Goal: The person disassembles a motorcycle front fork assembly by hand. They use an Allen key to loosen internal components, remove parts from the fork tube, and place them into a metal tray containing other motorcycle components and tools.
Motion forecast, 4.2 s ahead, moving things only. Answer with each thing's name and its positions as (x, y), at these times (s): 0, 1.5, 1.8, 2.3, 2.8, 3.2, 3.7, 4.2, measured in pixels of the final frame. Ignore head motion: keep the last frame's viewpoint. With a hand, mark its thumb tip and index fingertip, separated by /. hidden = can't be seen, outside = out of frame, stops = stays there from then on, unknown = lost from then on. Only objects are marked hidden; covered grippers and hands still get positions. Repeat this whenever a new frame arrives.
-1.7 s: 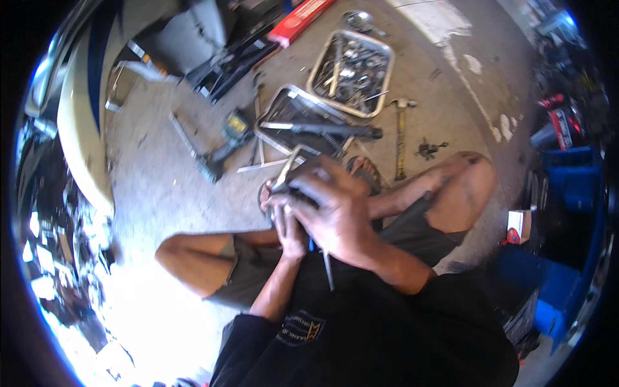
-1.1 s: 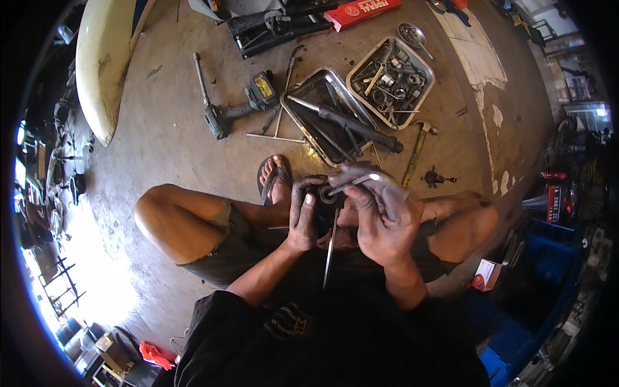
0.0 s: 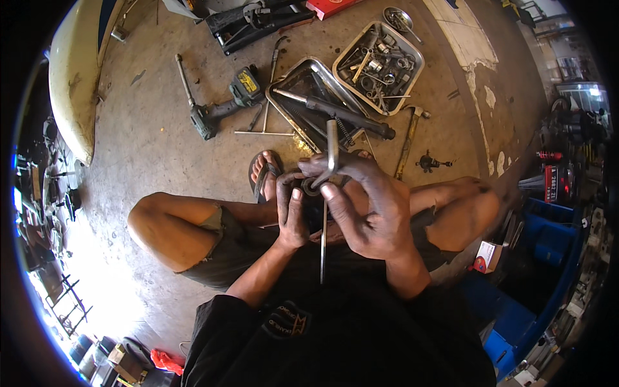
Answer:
long L-shaped Allen key: (332, 164) (308, 200) (300, 191) (283, 176) (218, 209) (62, 310) hidden hidden
black outer fork tube: (311, 190) (312, 216) (307, 207) (297, 212) (294, 218) (301, 234) (218, 268) (226, 282)
chrome inner fork tube: hidden hidden hidden hidden hidden hidden (350, 201) (335, 226)
thin steel rod: (323, 243) (353, 127) (371, 117) (392, 105) stops
dark T-handle holding tool: hidden hidden hidden hidden hidden (329, 111) (332, 152) (329, 182)
left hand: (294, 191)/(306, 175) (318, 218)/(318, 204) (322, 212)/(315, 194) (301, 200)/(306, 193) (283, 215)/(289, 194) (278, 235)/(234, 222) unknown
right hand: (323, 189)/(327, 157) (357, 86)/(351, 96) (384, 99)/(387, 101) (331, 143)/(337, 137) (325, 151)/(331, 147) (326, 144)/(329, 149) (316, 157)/(310, 169) (317, 186)/(313, 194)

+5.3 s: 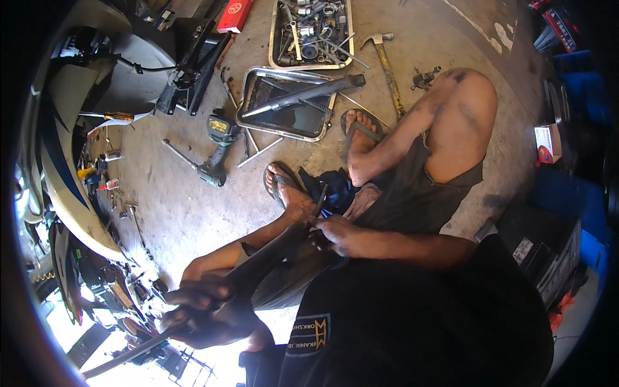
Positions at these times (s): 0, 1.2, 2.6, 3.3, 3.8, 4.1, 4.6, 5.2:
long L-shaped Allen key: (126, 357) (176, 325) (207, 232) (197, 229) (163, 265) (162, 269) (162, 263) (173, 257)
black outer fork tube: (259, 269) (257, 238) (273, 193) (265, 191) (268, 192) (268, 191) (276, 189) (266, 193)
left hand: (174, 333)/(184, 310) (229, 275)/(234, 247) (295, 181)/(261, 180) (290, 177)/(248, 179) (285, 171)/(250, 178) (287, 172)/(250, 178) (298, 175)/(260, 175) (287, 177)/(250, 181)
right hand: (311, 218)/(310, 226) (315, 167)/(309, 161) (218, 248)/(188, 230) (210, 238)/(172, 220) (186, 272)/(148, 277) (186, 296)/(155, 285) (176, 282)/(162, 268) (151, 266)/(166, 202)

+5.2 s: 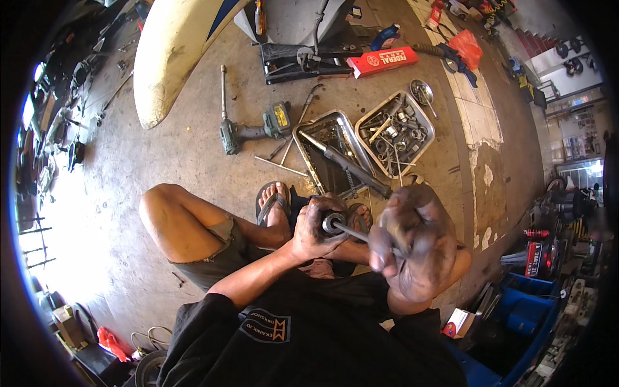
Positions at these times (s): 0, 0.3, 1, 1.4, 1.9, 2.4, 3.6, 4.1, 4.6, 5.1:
long L-shaped Allen key: (360, 235) (369, 232) (395, 238) (384, 241) (381, 235) (393, 225) (391, 219) (394, 212) (413, 207) (407, 173)
right hand: (411, 244)/(392, 200) (338, 242)/(371, 210) (360, 240)/(373, 211) (340, 238)/(355, 213) (344, 232)/(360, 211) (344, 232)/(362, 209) (350, 225)/(356, 202) (347, 219)/(355, 202) (377, 213)/(383, 198) (413, 171)/(403, 158)

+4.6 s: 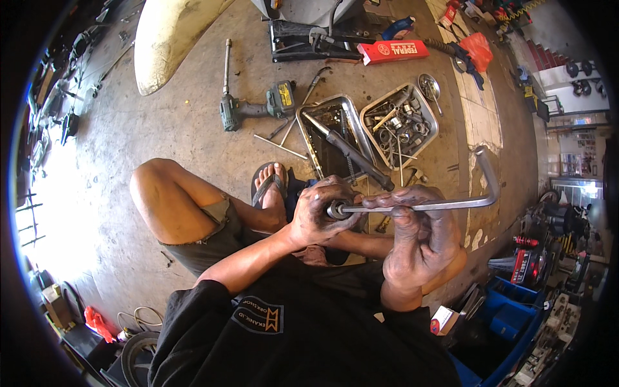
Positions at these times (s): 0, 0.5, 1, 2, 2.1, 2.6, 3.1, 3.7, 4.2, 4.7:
long L-shaped Allen key: (433, 205) (425, 169) (414, 156) (345, 178) (343, 139) (391, 47) (359, 34) (378, 54) (399, 138) (401, 147)
black outer fork tube: (337, 209) (333, 205) (333, 207) (322, 214) (320, 210) (314, 214) (321, 200) (310, 205) (315, 183) (342, 202)
small fork bolt: (338, 209) (339, 203) (342, 201) (345, 206) (355, 172) hidden hidden hidden hidden hidden
left hand: (361, 214)/(348, 192) (360, 213)/(341, 185) (353, 223)/(337, 189) (350, 212)/(334, 192) (347, 205)/(333, 189) (340, 220)/(340, 200) (333, 213)/(338, 194) (333, 211)/(333, 195) (338, 186)/(329, 174) (364, 177)/(349, 175)
right hand: (396, 208)/(403, 192) (434, 168)/(422, 153) (431, 151)/(420, 139) (344, 214)/(356, 193) (358, 180)/(361, 166) (369, 49)/(373, 52) (350, 36)/(361, 31) (370, 64)/(375, 66) (393, 135)/(396, 132) (306, 201)/(307, 185)

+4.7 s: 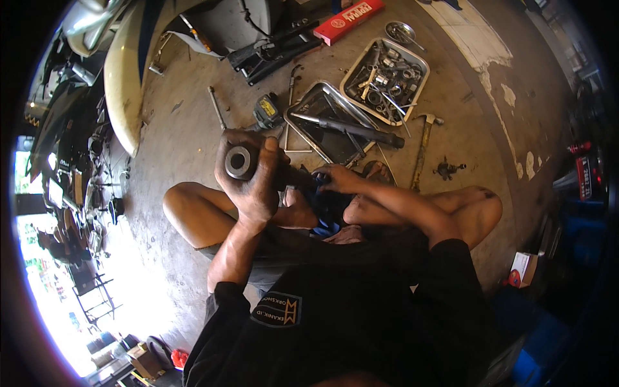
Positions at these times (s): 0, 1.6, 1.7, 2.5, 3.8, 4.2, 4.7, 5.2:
black outer fork tube: (263, 169) (215, 101) (215, 103) (238, 112) (161, 161) (201, 179) (170, 188) (155, 191)
chrome inner fork tube: (314, 180) (322, 126) (322, 126) (321, 126) (299, 133) (321, 131) (315, 115) (322, 120)
dark T-handle holding tool: hidden (348, 118) (346, 113) (340, 133) hidden hidden hidden hidden
left hand: (271, 141)/(261, 145) (209, 67)/(193, 56) (212, 70)/(194, 56) (224, 87)/(220, 69) (60, 227)/(63, 212) (232, 182)/(212, 185) (234, 170)/(218, 169) (274, 167)/(270, 149)
right hand: (321, 190)/(317, 175) (340, 125)/(350, 119) (340, 123)/(350, 118) (333, 154)/(341, 146) (328, 145)/(329, 137) (344, 144)/(347, 139) (338, 137)/(346, 132) (349, 142)/(360, 139)

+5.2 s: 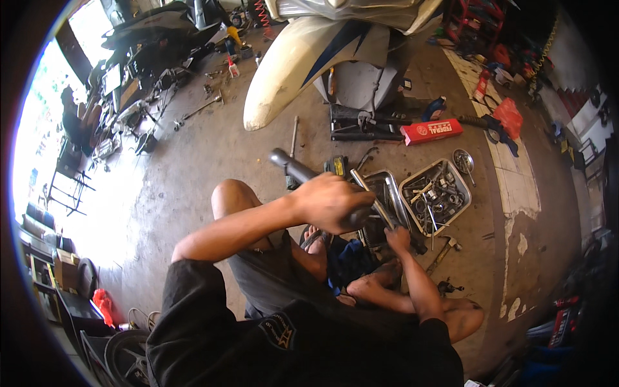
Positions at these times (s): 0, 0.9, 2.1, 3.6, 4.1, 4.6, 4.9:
black outer fork tube: (309, 178) (296, 202) (274, 195) (281, 200) stops
chrome inner fork tube: (374, 201) (377, 196) (376, 208) (363, 214) (363, 214) (369, 225) (369, 225)
left hand: (356, 217)/(361, 203) (303, 202)/(308, 196) (315, 199)/(313, 194) (388, 118)/(386, 119) (377, 120)/(380, 113) (352, 232)/(349, 226) (342, 277)/(350, 267)
right hand: (385, 230)/(394, 232) (386, 228)/(395, 233) (390, 241)/(401, 245) (366, 249)/(378, 243) (364, 250)/(377, 240) (391, 244)/(396, 243) (410, 248)/(418, 241)

